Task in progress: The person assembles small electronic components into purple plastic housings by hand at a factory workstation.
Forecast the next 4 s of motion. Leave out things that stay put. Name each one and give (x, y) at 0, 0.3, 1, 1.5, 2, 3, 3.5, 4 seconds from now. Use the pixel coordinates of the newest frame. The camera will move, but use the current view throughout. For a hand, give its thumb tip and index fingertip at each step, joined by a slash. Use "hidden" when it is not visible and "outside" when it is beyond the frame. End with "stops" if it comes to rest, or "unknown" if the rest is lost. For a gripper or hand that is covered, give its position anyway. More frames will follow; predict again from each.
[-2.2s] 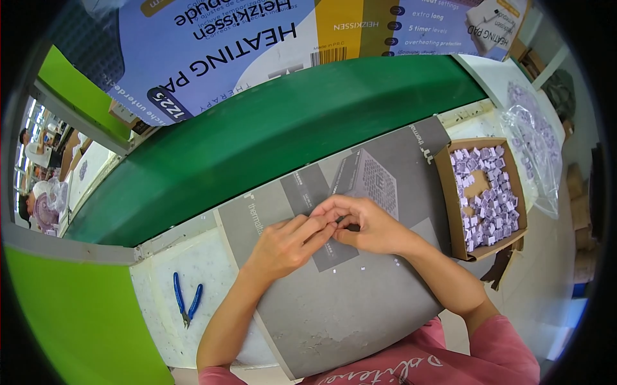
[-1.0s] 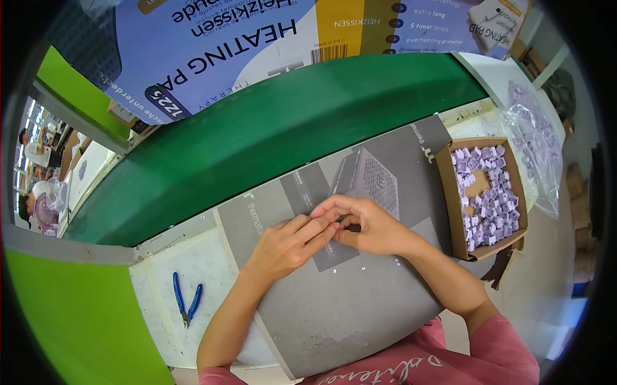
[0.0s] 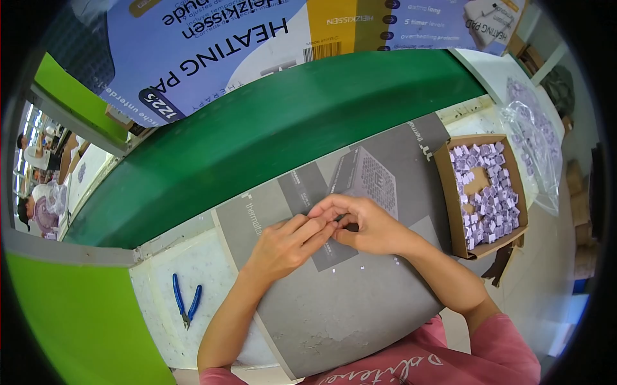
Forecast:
left hand: (315, 237)/(328, 225) (315, 237)/(332, 215) (368, 283)/(381, 242) (347, 247)/(345, 209) (336, 235)/(329, 198) (299, 219)/(291, 185) (278, 208)/(277, 187) (327, 235)/(317, 199)
right hand: (334, 235)/(313, 217) (346, 201)/(330, 188) (367, 163)/(360, 154) (379, 275)/(399, 226) (349, 279)/(364, 223) (351, 248)/(366, 196) (354, 288)/(354, 233) (325, 284)/(310, 240)

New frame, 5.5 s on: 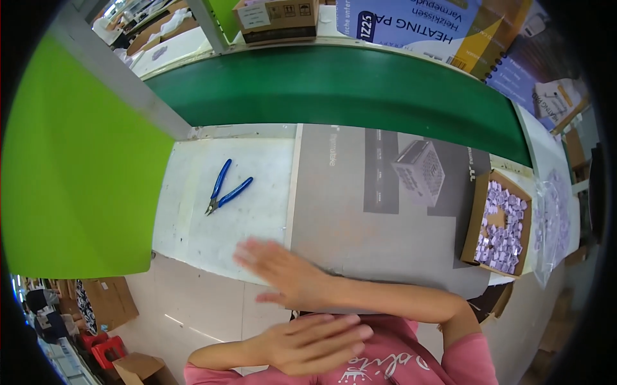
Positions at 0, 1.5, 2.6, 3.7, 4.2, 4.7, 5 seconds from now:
left hand: (343, 346)/(357, 338) (240, 253)/(230, 226) (392, 139)/(382, 114) (396, 131)/(384, 105) (397, 131)/(385, 105) (394, 121)/(393, 109) (401, 125)/(398, 112)
right hand: (259, 299)/(238, 257) (361, 208)/(364, 174) (356, 158)/(382, 122) (368, 139)/(386, 109) (369, 138)/(384, 111) (377, 137)/(394, 108) (382, 144)/(398, 114)

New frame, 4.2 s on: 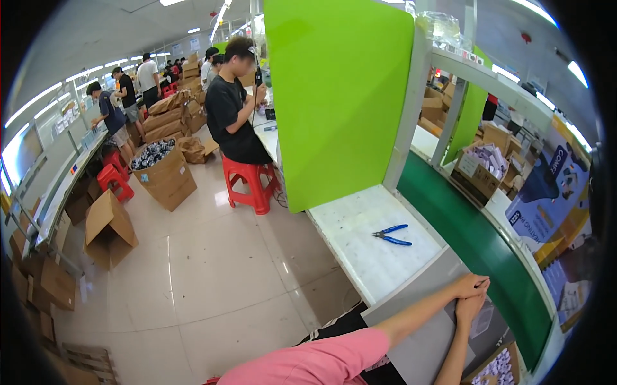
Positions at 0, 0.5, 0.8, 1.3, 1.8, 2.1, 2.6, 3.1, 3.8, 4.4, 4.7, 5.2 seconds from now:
left hand: (484, 292)/(489, 274) (487, 285)/(490, 280) (490, 288)/(492, 282) (484, 286)/(482, 285) (478, 296)/(479, 293) (476, 304)/(482, 297) (481, 297)/(482, 295) (481, 295)/(486, 291) (478, 295)/(482, 294) stops
right hand: (465, 287)/(485, 279) (470, 289)/(492, 279) (469, 295)/(491, 283) (460, 300)/(485, 285) (453, 302)/(478, 296) (455, 303)/(481, 298) (457, 310)/(485, 295) (454, 310)/(480, 297) stops

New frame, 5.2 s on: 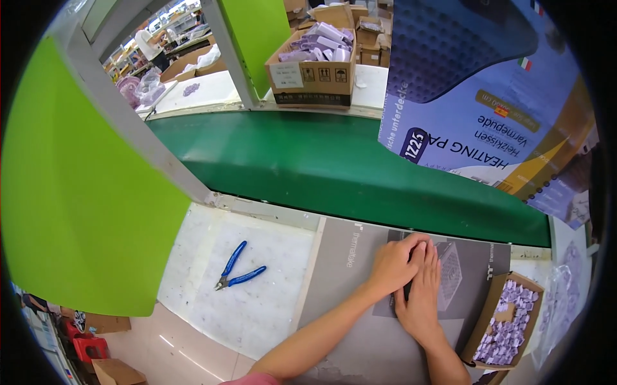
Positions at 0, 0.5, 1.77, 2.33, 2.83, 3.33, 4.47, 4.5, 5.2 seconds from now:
printed heating pad packaging sheet: (521, 111) (521, 111) (521, 111) (530, 63) outside outside outside (461, 0) (472, 18)
left hand: (423, 244)/(426, 238) (426, 245)/(428, 238) (415, 242)/(416, 239) (403, 251)/(400, 242) (410, 238)/(411, 241) (412, 241)/(413, 243) (411, 240)/(412, 241) (410, 240)/(411, 241) (403, 235)/(404, 235)
right hand: (400, 286)/(426, 246) (399, 285)/(427, 248) (396, 275)/(406, 243) (464, 119)/(494, 63) (481, 56)/(502, 30) (512, 67)/(521, 40) (441, 90)/(485, 55) (437, 92)/(481, 56) (408, 117)/(446, 85)

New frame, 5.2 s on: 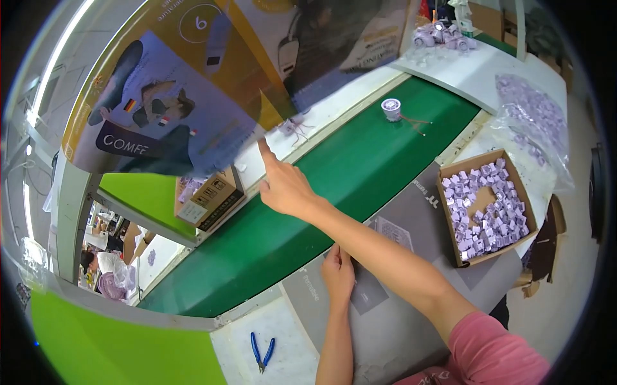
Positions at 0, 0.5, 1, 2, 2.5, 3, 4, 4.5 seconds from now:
printed heating pad packaging sheet: (236, 67) (273, 109) (283, 73) stops
round purple housing with wires: (391, 109) (391, 109) (391, 109) (383, 154) (371, 224) (350, 301) (351, 300) (345, 304)
small purple plastic cap: hidden hidden hidden hidden (390, 263) (377, 225) (375, 218) (370, 226)
left hand: (344, 244)/(348, 241) (342, 238)/(350, 235) (371, 167)/(364, 160) (389, 160)/(382, 147) (364, 286)/(358, 278) (377, 250)/(382, 260) (375, 242)/(377, 242) (362, 241)/(370, 246)
right hand: (263, 182)/(264, 135) (349, 228)/(348, 215) (458, 225)/(463, 220) (475, 226)/(472, 216) (398, 269)/(385, 258) (377, 232)/(371, 222) (376, 227)/(370, 211) (371, 230)/(365, 217)

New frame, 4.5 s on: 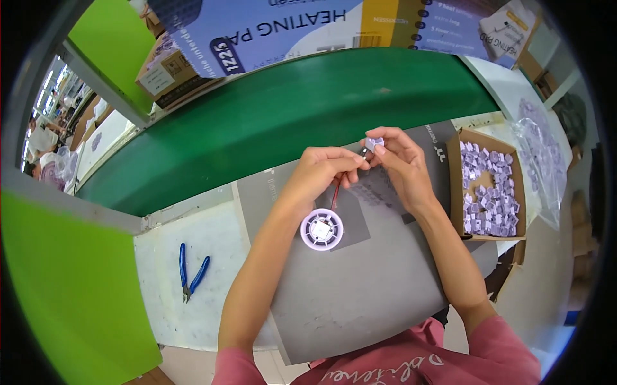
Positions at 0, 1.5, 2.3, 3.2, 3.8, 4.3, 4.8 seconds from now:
round purple housing with wires: (322, 229) (321, 226) (328, 219) (336, 227) (347, 162) (359, 163) (361, 164)
small purple plastic cap: (374, 144) (362, 159) (361, 168) (352, 215) (374, 154) (383, 155) (381, 156)
left hand: (360, 157)/(364, 168) (355, 160)/(357, 170) (362, 175)/(347, 156) (327, 254)/(331, 212) (355, 179)/(340, 112) (358, 185)/(341, 104) (365, 197)/(348, 110)
right hand: (376, 148)/(369, 132) (368, 162)/(358, 144) (368, 178)/(359, 160) (361, 220)/(336, 189) (374, 162)/(375, 142) (386, 162)/(386, 148) (381, 167)/(384, 155)

